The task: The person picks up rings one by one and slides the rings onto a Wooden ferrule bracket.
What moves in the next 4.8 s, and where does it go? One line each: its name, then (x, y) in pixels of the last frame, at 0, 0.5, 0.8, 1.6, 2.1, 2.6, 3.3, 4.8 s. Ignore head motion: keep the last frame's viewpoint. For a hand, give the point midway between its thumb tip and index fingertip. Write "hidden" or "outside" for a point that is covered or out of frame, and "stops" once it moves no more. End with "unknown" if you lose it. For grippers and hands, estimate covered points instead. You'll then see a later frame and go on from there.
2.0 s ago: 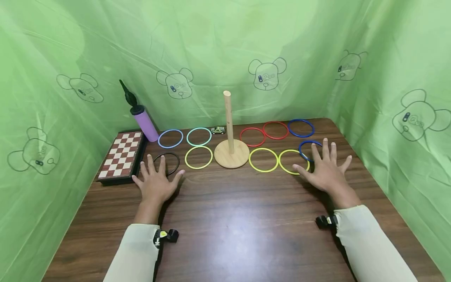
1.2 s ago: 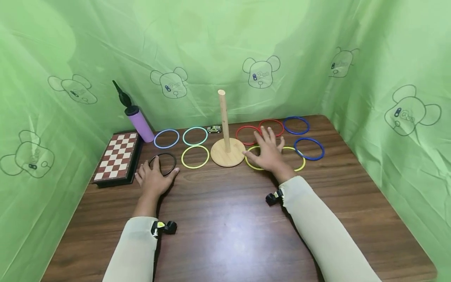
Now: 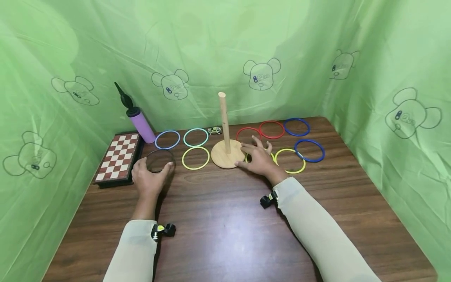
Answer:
black plastic ring: (160, 161) (171, 146) (183, 122) (211, 97) (219, 108) (221, 131) (227, 149) (230, 151)
left hand: (156, 161) (170, 144) (181, 121) (208, 96) (217, 106) (220, 130) (226, 145) (228, 150)

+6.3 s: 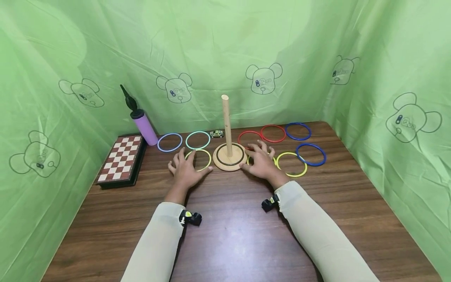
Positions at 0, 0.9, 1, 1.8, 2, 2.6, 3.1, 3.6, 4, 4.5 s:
pale yellow-green plastic ring: (197, 161) (198, 161) (198, 161) (198, 160) (198, 159) (197, 154) (197, 148) (196, 134) (194, 117) (200, 101)
left hand: (202, 159) (197, 160) (197, 160) (198, 160) (198, 159) (197, 155) (197, 149) (197, 133) (196, 118) (202, 102)

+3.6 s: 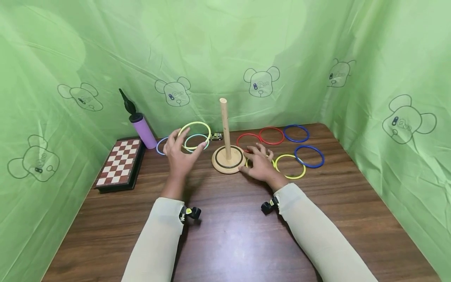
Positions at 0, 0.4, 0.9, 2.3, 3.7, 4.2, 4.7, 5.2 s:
pale yellow-green plastic ring: (195, 136) (192, 120) (199, 104) (223, 132) (229, 154) stops
left hand: (195, 136) (194, 121) (201, 105) (219, 132) (227, 153) stops

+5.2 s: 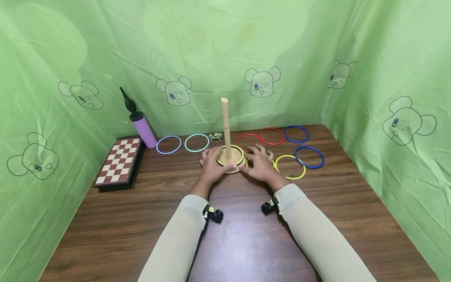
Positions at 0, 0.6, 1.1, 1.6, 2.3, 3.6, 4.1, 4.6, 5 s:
left hand: (228, 156) (228, 156) (228, 156) (218, 154) (185, 148) (171, 144) (171, 147) stops

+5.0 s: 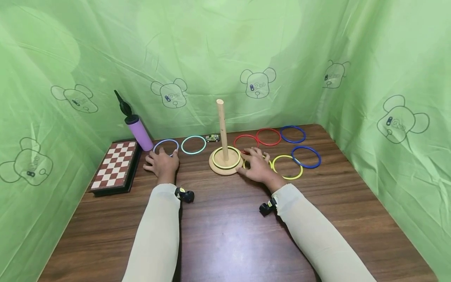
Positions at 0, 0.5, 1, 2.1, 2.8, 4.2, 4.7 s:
light blue plastic ring: (166, 148) (167, 148) (168, 145) (170, 128) (180, 112) (213, 113) (215, 125)
left hand: (165, 149) (165, 148) (166, 144) (166, 130) (177, 114) (208, 118) (208, 128)

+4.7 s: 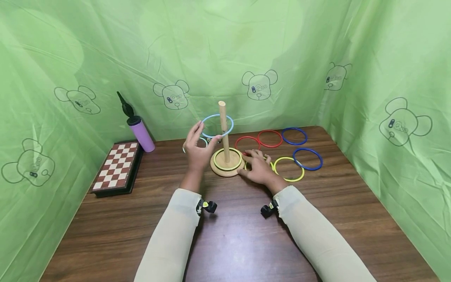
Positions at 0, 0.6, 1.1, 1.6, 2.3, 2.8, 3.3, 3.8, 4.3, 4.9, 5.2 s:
light blue plastic ring: (217, 126) (219, 137) (222, 144) (225, 152) (227, 155) stops
left hand: (210, 129) (212, 141) (215, 148) (219, 156) (221, 159) (221, 160) (222, 160) (222, 160) (222, 159) (208, 153) (198, 150)

